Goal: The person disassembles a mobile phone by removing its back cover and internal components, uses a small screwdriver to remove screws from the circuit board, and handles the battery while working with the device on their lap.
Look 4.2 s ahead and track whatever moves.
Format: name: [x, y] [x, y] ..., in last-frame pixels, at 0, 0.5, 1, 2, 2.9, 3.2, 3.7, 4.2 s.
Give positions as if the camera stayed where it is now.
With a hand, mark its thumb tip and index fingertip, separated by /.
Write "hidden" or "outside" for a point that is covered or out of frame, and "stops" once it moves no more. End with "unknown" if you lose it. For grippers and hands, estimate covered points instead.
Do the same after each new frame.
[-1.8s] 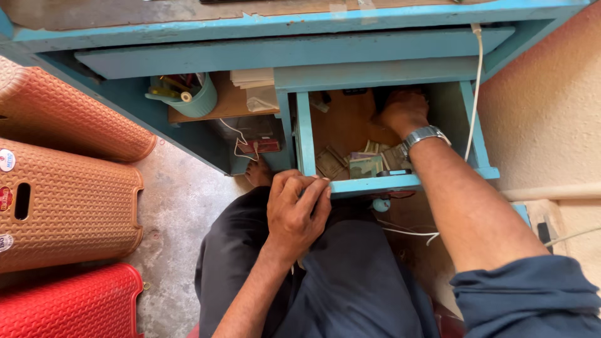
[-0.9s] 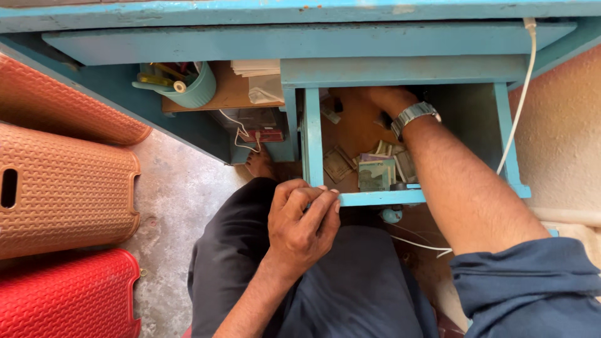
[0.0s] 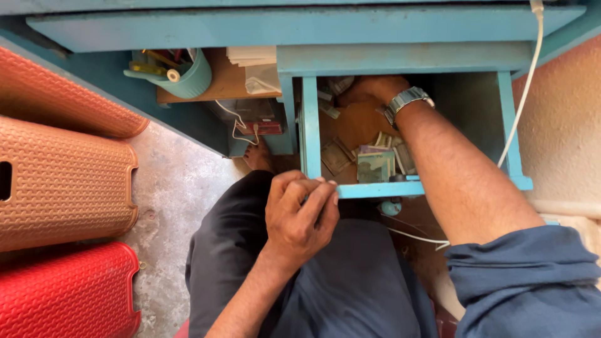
blue wooden drawer: [408, 137] [416, 146] [410, 141] [413, 142] [442, 199] [441, 210] [413, 174] [402, 150]
left hand: [334, 187]/[333, 180] [335, 193]/[336, 187] [333, 191]/[334, 185] [336, 191]/[335, 185] [346, 204]/[347, 203] [346, 208]/[346, 207] [333, 211]/[333, 207] [338, 206]/[334, 195]
right hand: [341, 106]/[353, 79] [380, 42]/[393, 22] [335, 105]/[328, 91] [360, 105]/[368, 96] [403, 146]/[398, 131] [423, 159]/[411, 139] [361, 95]/[362, 74] [355, 68]/[361, 47]

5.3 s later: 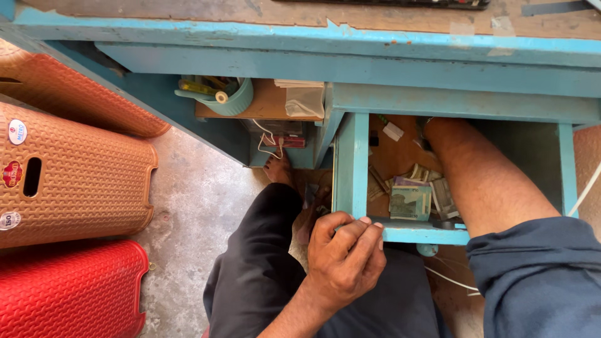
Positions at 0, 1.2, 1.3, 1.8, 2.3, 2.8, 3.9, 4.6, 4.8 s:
blue wooden drawer: [458, 182] [454, 182] [453, 182] [447, 185] [462, 177] [434, 141] stops
opened phone with orange ribbon cable: [385, 2] [385, 2] [385, 2] [385, 2] [385, 2] [385, 2] [385, 2] outside outside
left hand: [379, 233]/[380, 223] [378, 236]/[378, 227] [378, 235]/[378, 228] [376, 233]/[378, 225] [385, 202]/[386, 195] [272, 15]/outside outside outside outside
right hand: [392, 74]/[404, 54] [370, 104]/[379, 76] [373, 113]/[380, 84] [418, 167]/[420, 156] [469, 285]/[457, 273] [577, 186]/[548, 176] [512, 9]/outside [420, 16]/outside [421, 24]/outside

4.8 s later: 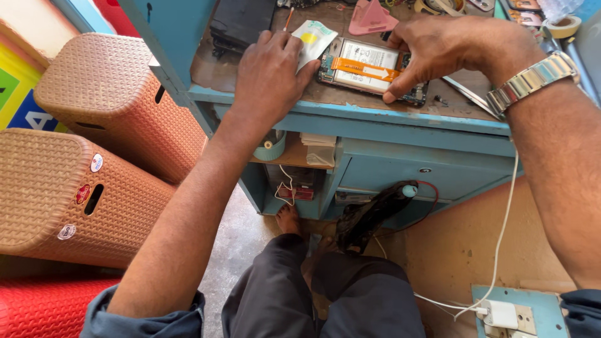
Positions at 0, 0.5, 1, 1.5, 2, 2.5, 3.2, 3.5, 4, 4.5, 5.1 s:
opened phone with orange ribbon cable: [372, 71] [395, 54] [367, 210] [353, 302] [359, 326] [361, 318] [363, 316] [367, 336] outside stops
white and green parts packet: [309, 44] [311, 55] [299, 69] stops
tiny black phone component: [439, 99] [439, 99] [439, 99] [439, 99] [439, 99] [431, 101] [403, 252] [391, 312] [388, 314] [382, 306] hidden
left hand: [316, 64]/[297, 48] [319, 69]/[297, 51] [346, 218]/[348, 202] [334, 332]/[339, 309] [357, 297]/[364, 296] [359, 289]/[363, 295] [359, 291]/[365, 292] [366, 312]/[368, 306] [369, 319]/[369, 313] [372, 323]/[370, 314] [373, 325]/[372, 317]
right hand: [390, 103]/[396, 47] [418, 89]/[424, 36] [400, 239]/[364, 185] [397, 292]/[389, 251] [388, 299]/[379, 267] [434, 103]/[438, 91] [413, 254]/[417, 250] [402, 318]/[398, 308] [400, 322]/[397, 309] [388, 315]/[389, 306] [388, 312]/[392, 294]

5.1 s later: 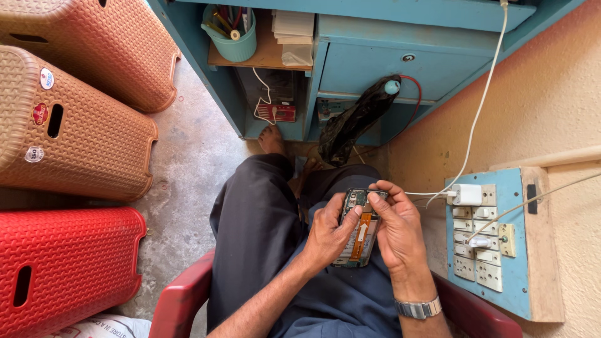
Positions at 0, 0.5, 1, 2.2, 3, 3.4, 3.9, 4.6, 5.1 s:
opened phone with orange ribbon cable: [357, 228] [356, 229] [353, 232] [346, 223] [364, 207] [362, 207] [380, 213] [377, 202] [377, 202]
left hand: [359, 207]/[359, 203] [359, 208]/[357, 206] [363, 207]/[355, 207] [351, 195]/[349, 192] [371, 203]/[356, 174] [368, 201]/[356, 176] [383, 218]/[362, 183] outside outside
right hand: [374, 197]/[378, 183] [370, 197]/[373, 185] [371, 200]/[370, 193] [389, 54]/[389, 53] outside outside outside outside outside

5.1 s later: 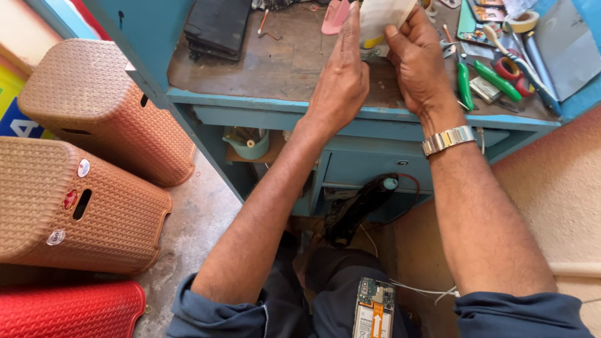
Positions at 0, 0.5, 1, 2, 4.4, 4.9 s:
white and green parts packet: [385, 21] [386, 24] [345, 23] [321, 37] [302, 79] [302, 79]
small silver screwdriver: [433, 49] [433, 49] [433, 49] [433, 49] hidden [417, 258]
left hand: [357, 65]/[351, 3] [358, 46]/[365, 5] [329, 24]/[339, 3] [301, 26]/[293, 1] [360, 43]/[356, 41] [328, 257]/[338, 254]
right hand: [389, 27]/[387, 5] [390, 26]/[388, 6] [392, 29]/[389, 12] [382, 48]/[378, 47] unknown

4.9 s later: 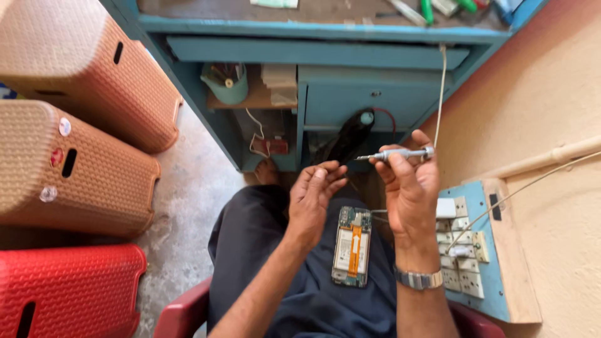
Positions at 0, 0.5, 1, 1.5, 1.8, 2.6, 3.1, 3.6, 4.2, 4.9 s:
small silver screwdriver: [399, 154] [390, 168] [421, 165] [411, 195] [401, 216] [411, 261] [408, 263] [407, 263] [422, 256] [415, 254]
tiny clear plastic pouch: hidden [347, 171] [295, 93] [238, 8] [235, 14] hidden hidden hidden hidden hidden
left hand: [321, 171]/[330, 169] [332, 151]/[337, 153] [280, 70]/[284, 76] outside [310, 151]/[315, 154] [362, 249]/[368, 255] [362, 249]/[369, 254] [363, 248]/[369, 254] [352, 222]/[334, 213] [350, 226]/[339, 218]
right hand: [395, 155]/[414, 131] [381, 169]/[407, 148] [412, 166]/[441, 148] [405, 199]/[428, 179] [399, 221]/[414, 209] [405, 265]/[426, 252] [401, 268]/[423, 254] [398, 269]/[422, 257] [413, 259]/[437, 251] [408, 258]/[430, 247]

